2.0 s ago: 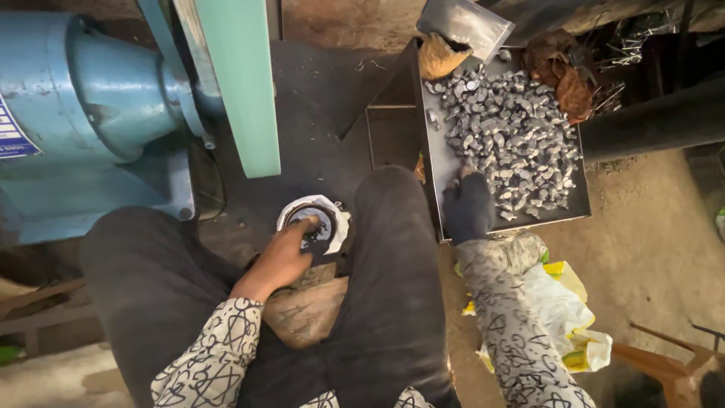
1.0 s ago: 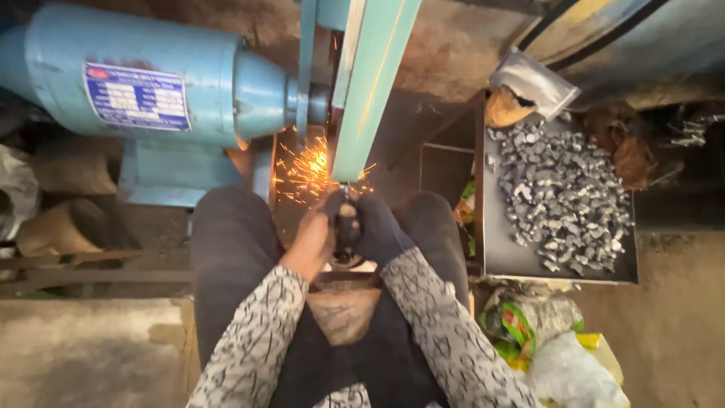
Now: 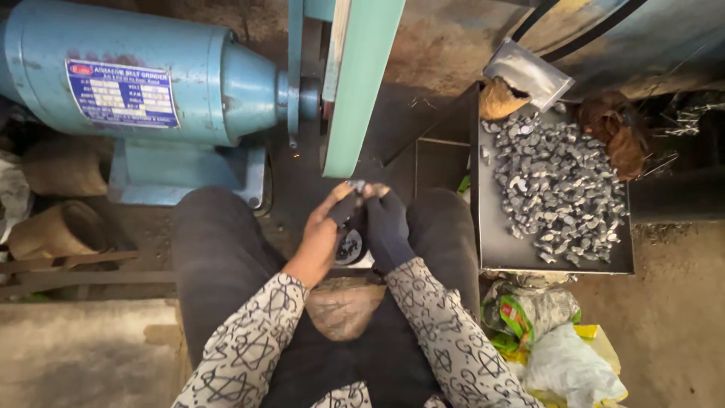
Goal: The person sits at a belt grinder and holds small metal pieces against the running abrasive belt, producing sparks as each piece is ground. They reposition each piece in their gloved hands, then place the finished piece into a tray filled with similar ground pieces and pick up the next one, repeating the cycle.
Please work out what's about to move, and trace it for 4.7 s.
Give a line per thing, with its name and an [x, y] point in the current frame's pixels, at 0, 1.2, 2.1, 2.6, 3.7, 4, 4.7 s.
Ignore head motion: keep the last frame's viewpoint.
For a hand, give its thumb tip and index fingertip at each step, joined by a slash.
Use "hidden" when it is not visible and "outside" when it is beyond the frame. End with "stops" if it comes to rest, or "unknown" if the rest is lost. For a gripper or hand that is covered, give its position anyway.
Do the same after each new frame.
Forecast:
small metal piece: [358, 186] [336, 184] hidden hidden hidden hidden hidden
small metal piece: hidden hidden hidden [329, 215] [352, 181] [348, 208] [352, 197]
left hand: [350, 205]/[355, 185] [334, 194]/[340, 188] [343, 239]/[360, 212] [324, 200]/[335, 198] [348, 197]/[357, 181] [338, 210]/[346, 190] [338, 215]/[348, 188]
right hand: [366, 189]/[357, 194] [342, 201]/[335, 209] [416, 176]/[420, 168] [340, 209]/[336, 217] [363, 181]/[353, 185] [358, 203]/[349, 206] [360, 202]/[354, 205]

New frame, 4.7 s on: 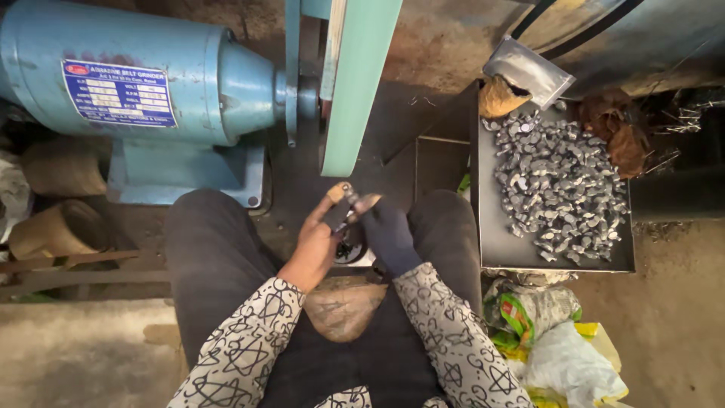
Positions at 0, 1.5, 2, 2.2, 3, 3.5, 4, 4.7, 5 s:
small metal piece: hidden [377, 196] [325, 221] [335, 194] [338, 211] [349, 181] [345, 204] [348, 182] [357, 187]
left hand: [338, 214]/[347, 188] [348, 224]/[348, 198] [319, 199]/[326, 191] [327, 190]/[342, 181] [328, 209]/[337, 205] [350, 207]/[362, 189] [341, 200]/[346, 193] [336, 194]/[342, 178] [344, 206]/[352, 190]
right hand: [360, 201]/[354, 204] [396, 190]/[393, 194] [330, 224]/[324, 233] [343, 200]/[333, 209] [341, 216]/[336, 216] [357, 183]/[349, 189] [356, 202]/[347, 213] [356, 184]/[353, 184] [370, 189]/[364, 191]

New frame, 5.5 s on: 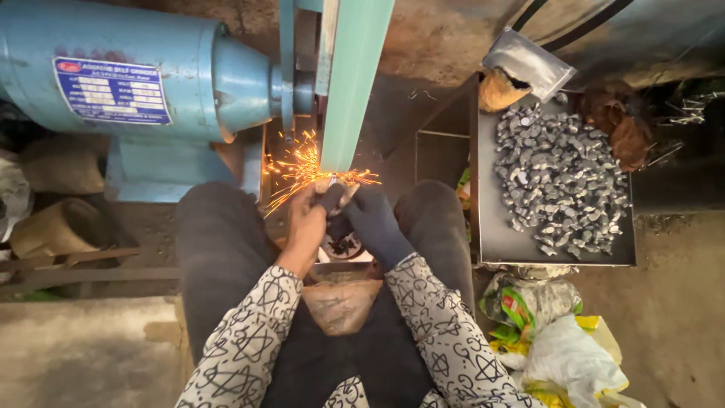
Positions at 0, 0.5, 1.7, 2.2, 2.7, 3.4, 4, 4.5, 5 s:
small metal piece: hidden hidden [337, 181] [338, 191] [349, 201] [354, 185] [345, 188] hidden hidden
left hand: [333, 189]/[338, 179] [342, 254]/[354, 222] [334, 182]/[345, 177] [326, 197]/[330, 180] [344, 202]/[349, 189] [342, 198]/[352, 180] [342, 209]/[342, 191] [371, 266]/[385, 246] [329, 160]/[338, 155]
right hand: [340, 197]/[337, 201] [510, 200]/[522, 191] [345, 180]/[336, 185] [348, 184]/[341, 188] [354, 195]/[347, 208] [365, 191]/[360, 189] [351, 213]/[348, 202] [489, 193]/[504, 189] [352, 197]/[341, 196]

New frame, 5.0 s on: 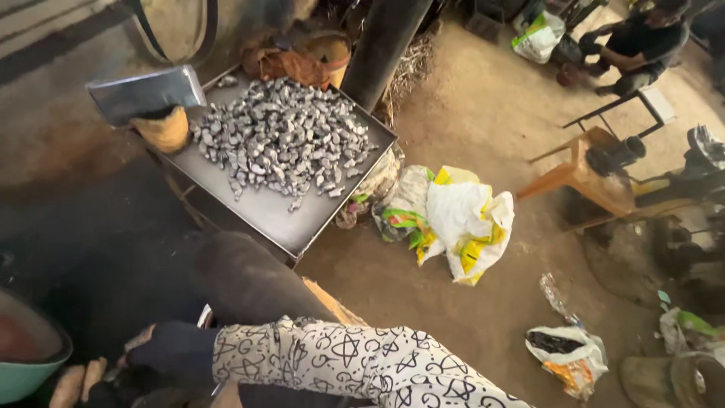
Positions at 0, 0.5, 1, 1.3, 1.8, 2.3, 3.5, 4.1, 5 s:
small metal piece: hidden [96, 382] [85, 358] [119, 372] [99, 331] [87, 360] hidden hidden hidden
small metal piece: hidden hidden hidden hidden hidden hidden hidden [118, 348] [84, 353]
left hand: [65, 338]/[77, 321] [85, 389]/[80, 366] [81, 365]/[89, 342] [100, 382]/[107, 360] [95, 360]/[93, 334] [83, 368]/[95, 345] [162, 375]/[124, 354] [119, 370]/[113, 348] [75, 365]/[92, 344]
right hand: [92, 364]/[85, 373] [112, 396]/[107, 403] [82, 361]/[83, 379] [124, 382]/[112, 369] [111, 321]/[113, 330] [101, 343]/[95, 338] [186, 288]/[175, 278] [127, 348]/[129, 325] [90, 342]/[90, 356]

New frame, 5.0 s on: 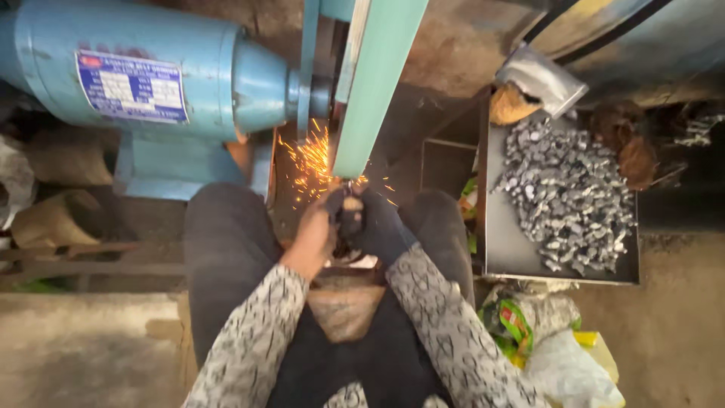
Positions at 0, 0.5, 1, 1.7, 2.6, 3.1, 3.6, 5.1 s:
small metal piece: [348, 187] [345, 211] [368, 187] [359, 183] hidden hidden hidden hidden
small metal piece: hidden hidden hidden hidden hidden [402, 183] [347, 184] [349, 209]
left hand: [341, 188]/[356, 187] [336, 208]/[343, 197] [361, 206]/[367, 190] [354, 200]/[365, 183] [347, 246]/[357, 214] [362, 229]/[365, 199] [334, 192]/[350, 189] [341, 202]/[348, 193]
right hand: [353, 183]/[348, 191] [350, 220]/[345, 212] [379, 188]/[366, 192] [373, 180]/[366, 181] [453, 204]/[453, 185] [414, 191]/[414, 189] [350, 191]/[344, 199] [351, 214]/[354, 203]

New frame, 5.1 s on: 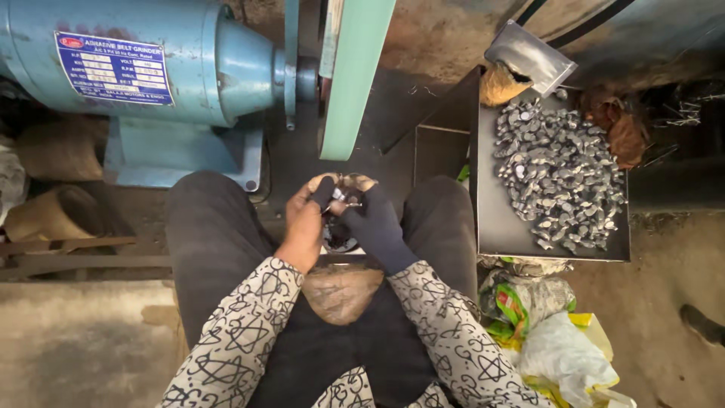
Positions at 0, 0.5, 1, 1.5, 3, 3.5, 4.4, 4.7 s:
small metal piece: [339, 194] [353, 172] [337, 173] hidden hidden hidden hidden hidden
small metal piece: hidden hidden hidden hidden [338, 171] [344, 195] [340, 178] [358, 171]
left hand: [331, 187]/[338, 178] [342, 184]/[354, 172] [334, 181]/[340, 172] [341, 256]/[352, 223] [330, 174]/[343, 166] [330, 193]/[338, 185] [335, 182]/[342, 173] [344, 186]/[357, 171]
right hand: [340, 198]/[344, 187] [367, 175]/[360, 179] [340, 189]/[340, 197] [496, 166]/[496, 157] [344, 170]/[339, 175] [338, 210]/[333, 208] [348, 182]/[345, 180] [369, 173]/[363, 168]

